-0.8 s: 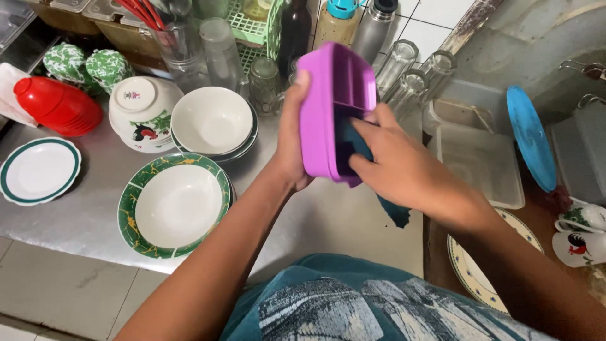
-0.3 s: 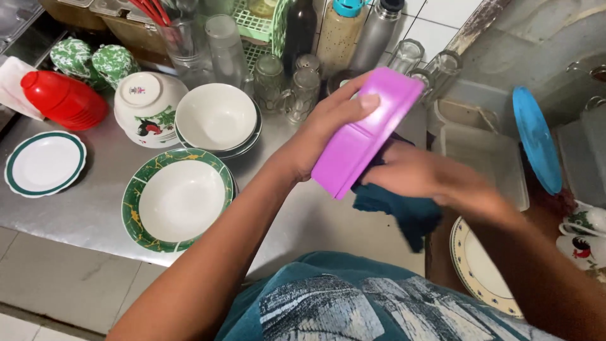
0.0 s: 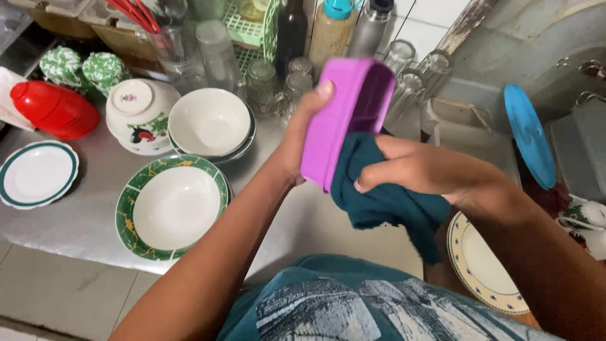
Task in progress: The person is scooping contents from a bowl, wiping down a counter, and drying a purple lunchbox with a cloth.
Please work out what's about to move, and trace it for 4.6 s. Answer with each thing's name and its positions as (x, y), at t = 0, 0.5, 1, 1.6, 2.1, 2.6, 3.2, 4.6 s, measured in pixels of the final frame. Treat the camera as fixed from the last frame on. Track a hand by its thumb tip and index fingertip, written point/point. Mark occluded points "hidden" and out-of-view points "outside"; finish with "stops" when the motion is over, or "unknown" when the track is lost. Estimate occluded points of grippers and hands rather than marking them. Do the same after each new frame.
purple divided lunchbox: (347, 118) (346, 132) (336, 138) (339, 169) (348, 167) (340, 168) (340, 169) (346, 179)
dark teal cloth: (388, 194) (378, 151) (378, 135) (394, 193) (393, 188) (385, 173) (395, 146) (397, 185)
left hand: (327, 89)/(361, 97) (315, 91)/(363, 107) (295, 89)/(350, 100) (346, 133)/(364, 130) (343, 130)/(358, 125) (304, 121)/(356, 135) (329, 119)/(365, 151) (339, 148)/(357, 148)
right hand: (360, 184)/(347, 176) (384, 166)/(371, 138) (390, 140)/(373, 117) (370, 172)/(356, 152) (377, 162)/(366, 158) (379, 158)/(368, 160) (398, 137)/(385, 127) (390, 175)/(378, 134)

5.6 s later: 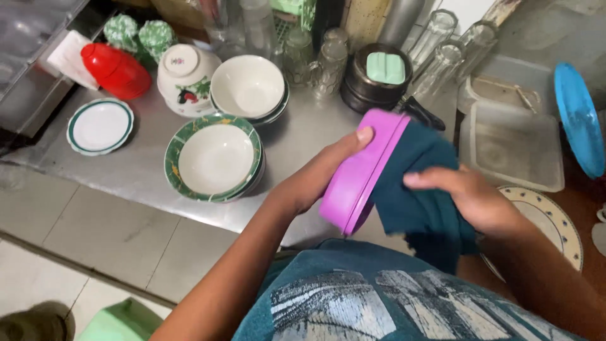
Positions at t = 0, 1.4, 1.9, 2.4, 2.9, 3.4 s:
purple divided lunchbox: (365, 171) (233, 137) (84, 149) (117, 171) (141, 150) (138, 129)
dark teal cloth: (421, 194) (405, 166) stops
left hand: (368, 134)/(384, 134) (131, 123)/(150, 129) (93, 146)/(92, 155) (87, 154)/(91, 156) (79, 160)/(81, 158) (80, 154)/(80, 155)
right hand: (407, 181)/(393, 170) (269, 169)/(262, 159) (122, 163)/(143, 158) (148, 189)/(166, 185) (163, 169)/(184, 164) (158, 152)/(175, 147)

